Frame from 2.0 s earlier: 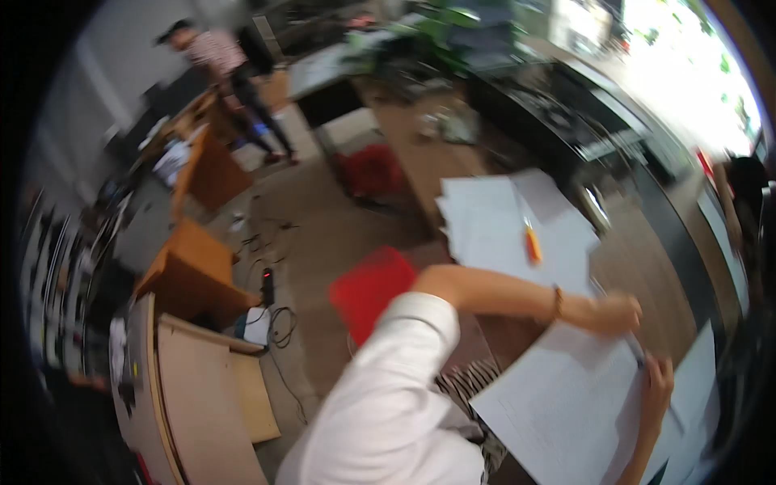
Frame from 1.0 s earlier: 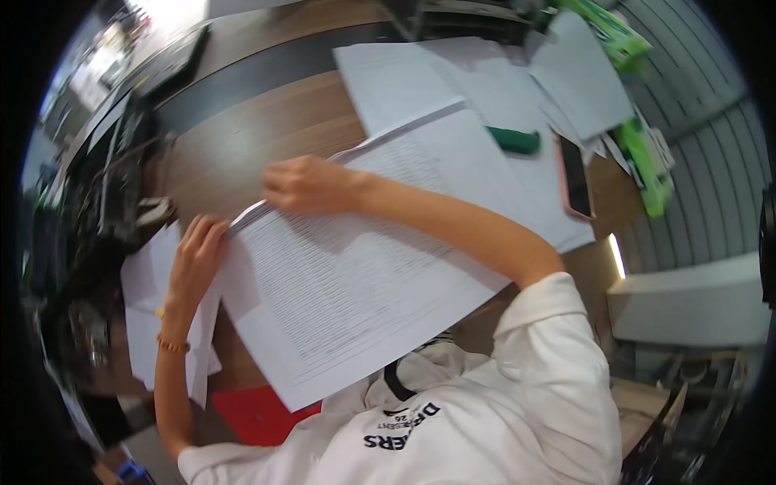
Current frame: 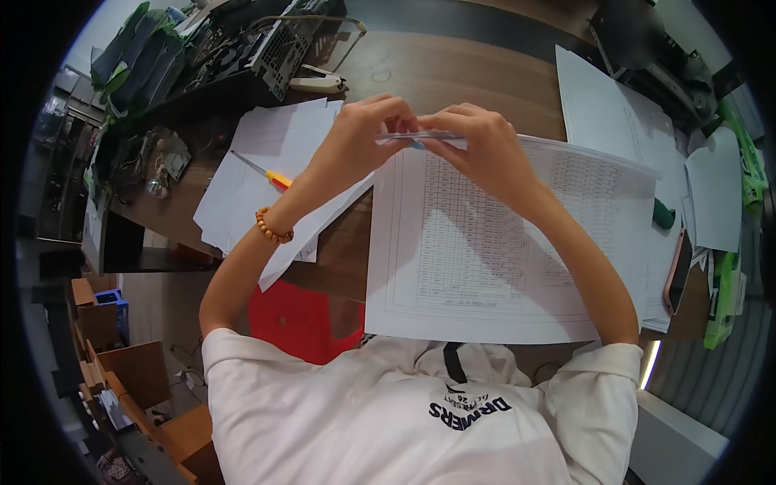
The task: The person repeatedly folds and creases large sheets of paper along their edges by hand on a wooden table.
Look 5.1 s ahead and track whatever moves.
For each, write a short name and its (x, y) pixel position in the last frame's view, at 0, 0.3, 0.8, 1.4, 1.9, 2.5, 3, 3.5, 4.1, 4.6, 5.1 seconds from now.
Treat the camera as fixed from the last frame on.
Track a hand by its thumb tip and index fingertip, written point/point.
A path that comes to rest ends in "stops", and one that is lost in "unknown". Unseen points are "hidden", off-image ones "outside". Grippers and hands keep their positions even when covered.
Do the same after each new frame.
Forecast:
large white printed paper sheet: (509, 240) (505, 239) (502, 251) (510, 250) (513, 250) (495, 262) (466, 248) (456, 228) outside (477, 164) (487, 167)
left hand: (408, 145)/(412, 127) (387, 141)/(396, 126) (391, 134)/(399, 122) (415, 138)/(414, 133) (422, 138)/(419, 128) (428, 133)/(429, 125) (381, 119)/(384, 114) (353, 100)/(359, 94) (128, 67)/(130, 23) (446, 245)/(464, 234) (456, 223)/(459, 221)
right hand: (428, 143)/(425, 131) (437, 139)/(434, 129) (444, 144)/(439, 135) (464, 148)/(464, 140) (494, 155)/(492, 150) (542, 167)/(538, 162) (615, 192)/(612, 195) (669, 167)/(663, 152) (636, 36)/outside (517, 262)/(512, 244) (527, 240)/(530, 237)

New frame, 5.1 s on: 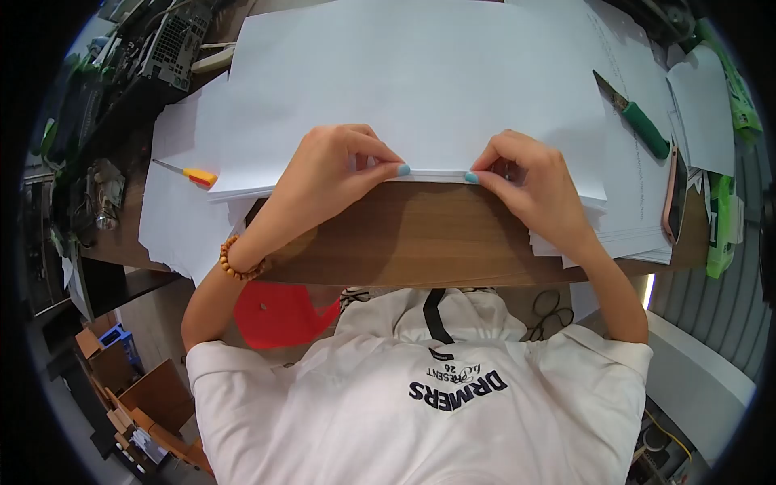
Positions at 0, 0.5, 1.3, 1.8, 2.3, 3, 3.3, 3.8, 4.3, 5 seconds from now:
large white printed paper sheet: (415, 95) (422, 101) (433, 119) (428, 118) (434, 117) (444, 114) (456, 109) (455, 102) (464, 90) (477, 100)
left hand: (389, 171)/(393, 166) (412, 174)/(413, 164) (450, 175)/(442, 153) (450, 168)/(439, 157) (452, 172)/(453, 158) (471, 184)/(495, 175) (485, 185)/(496, 173) (515, 169)/(509, 160) (514, 168)/(508, 163) (493, 168)/(539, 167)
right hand: (485, 175)/(488, 171) (480, 173)/(486, 169) (476, 172)/(484, 160) (527, 180)/(532, 169) (530, 166)/(547, 170) (551, 163)/(559, 154) (549, 163)/(561, 154) (548, 162)/(556, 148) (565, 167)/(567, 155) (575, 165)/(583, 159)

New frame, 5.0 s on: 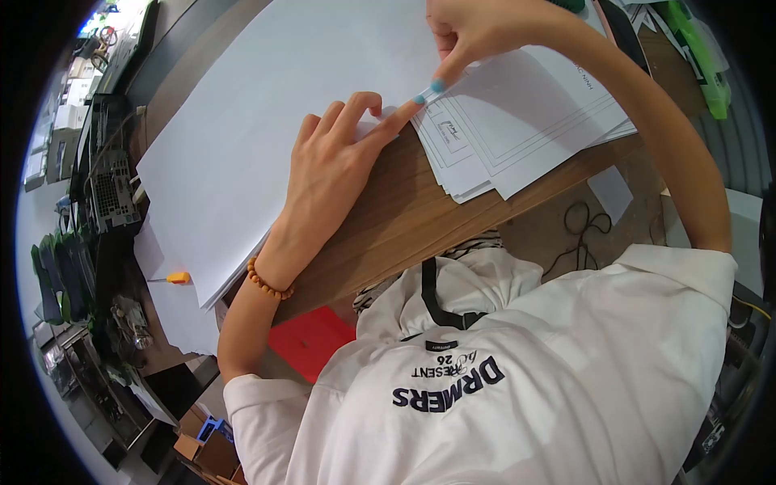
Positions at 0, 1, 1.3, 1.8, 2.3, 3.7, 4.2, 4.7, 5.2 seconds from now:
large white printed paper sheet: (303, 97) (321, 80) (321, 80) (282, 97) (263, 113) (242, 160) (244, 159) (239, 160) (245, 176)
left hand: (369, 141)/(413, 108) (425, 118)/(443, 93) (421, 117)/(433, 94) (374, 147)/(368, 121) (317, 156)/(310, 140) (268, 211)/(253, 179) (261, 225)/(257, 205) (254, 236)/(242, 236) (254, 256)/(246, 248)
right hand: (452, 79)/(464, 65) (461, 116)/(455, 71) (491, 107)/(490, 66) (470, 93)/(457, 76) (412, 113)/(397, 98) (301, 160)/(310, 153) (328, 145)/(327, 139) (332, 133)/(320, 127) (295, 205)/(283, 204)

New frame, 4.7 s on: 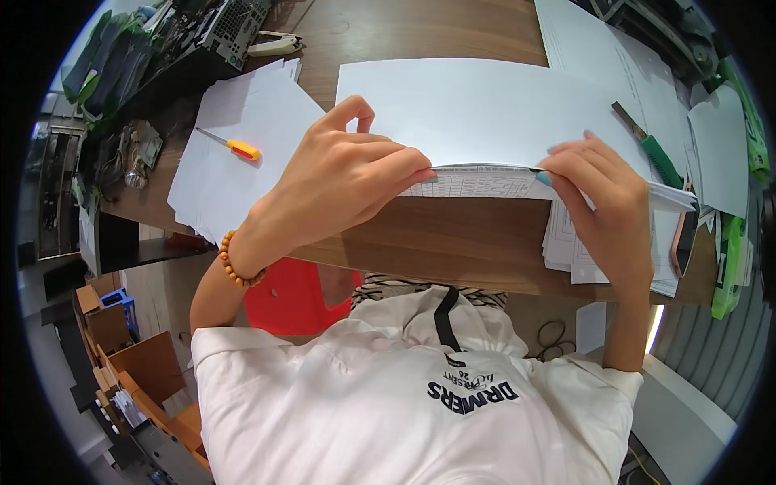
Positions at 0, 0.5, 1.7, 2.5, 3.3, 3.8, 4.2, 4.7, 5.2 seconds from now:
large white printed paper sheet: (475, 124) (475, 139) (484, 151) (484, 154) (527, 216) (425, 230) (420, 183) (446, 198) (431, 195)
left hand: (424, 181)/(408, 172) (412, 197)/(407, 184) (405, 210)/(433, 195) (398, 256)/(399, 225) (251, 254)/(208, 205) (200, 81)/(160, 117) (403, 73)/(417, 66) (411, 85)/(417, 84) (394, 92)/(401, 88)
right hand: (551, 173)/(553, 165) (494, 193)/(494, 186) (472, 217)/(468, 196) (455, 243)/(451, 231) (665, 290)/(692, 280) (643, 58)/(659, 89) (540, 67)/(579, 84) (457, 82)/(450, 76) (460, 86)/(452, 78)

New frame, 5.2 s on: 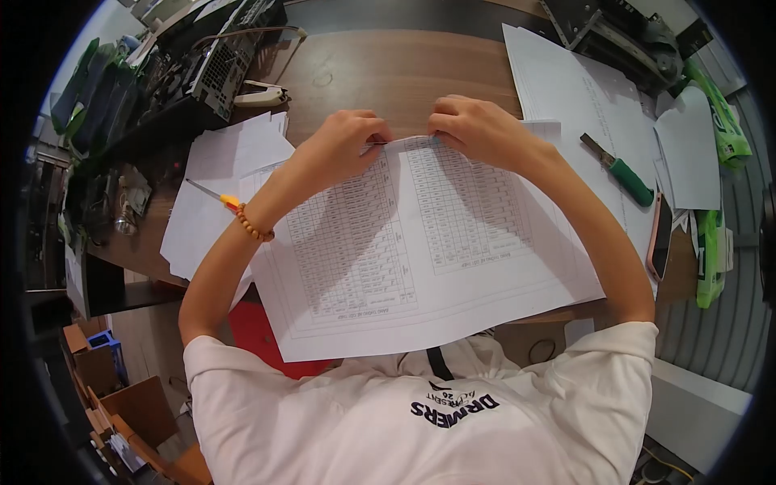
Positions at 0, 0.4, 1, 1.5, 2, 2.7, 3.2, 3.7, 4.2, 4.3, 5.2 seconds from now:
large white printed paper sheet: (418, 242) (412, 243) (402, 245) (422, 253) (453, 287) (477, 302) (477, 292) (451, 282) (447, 281) stops
left hand: (379, 147)/(385, 142) (364, 152)/(369, 146) (337, 175)/(348, 161) (467, 172)/(468, 158) (508, 222)/(524, 203) (508, 234)/(533, 218) (504, 231)/(525, 216) (509, 206)/(512, 192) (520, 191)/(526, 180) (516, 188)/(522, 180) (512, 187)/(523, 179)
right hand: (439, 137)/(432, 129) (468, 140)/(467, 138) (475, 167)/(461, 154) (500, 163)/(493, 147) (555, 218)/(552, 216) (560, 237)/(573, 205) (560, 232)/(569, 218) (550, 208)/(552, 193) (547, 196)/(554, 189) (555, 199)/(560, 192) (564, 196)/(565, 190)

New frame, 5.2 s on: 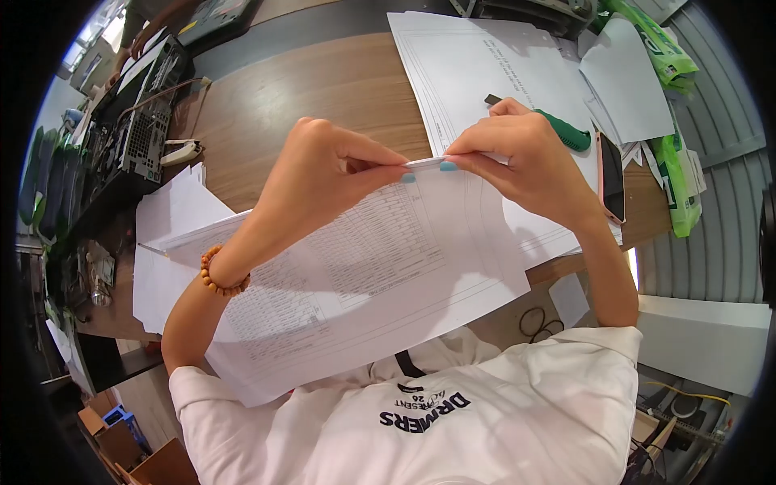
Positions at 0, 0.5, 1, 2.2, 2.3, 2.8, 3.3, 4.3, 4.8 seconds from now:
large white printed paper sheet: (346, 279) (340, 277) (335, 275) (347, 264) (350, 263) (376, 261) (429, 218) (394, 212) (394, 213)
left hand: (392, 175)/(401, 163) (378, 170)/(385, 161) (369, 165)/(375, 154) (363, 175)/(361, 168) (372, 173)/(370, 165) (358, 192)/(354, 180) (341, 169)/(354, 139) (275, 176)/(284, 153) (257, 199)/(271, 172)
right hand: (451, 166)/(452, 159) (463, 156)/(458, 150) (480, 146)/(472, 138) (496, 140)/(495, 133) (451, 147)/(453, 136) (442, 171)/(438, 164) (505, 114)/(502, 110) (355, 130)/(344, 128) (378, 144)/(362, 134)

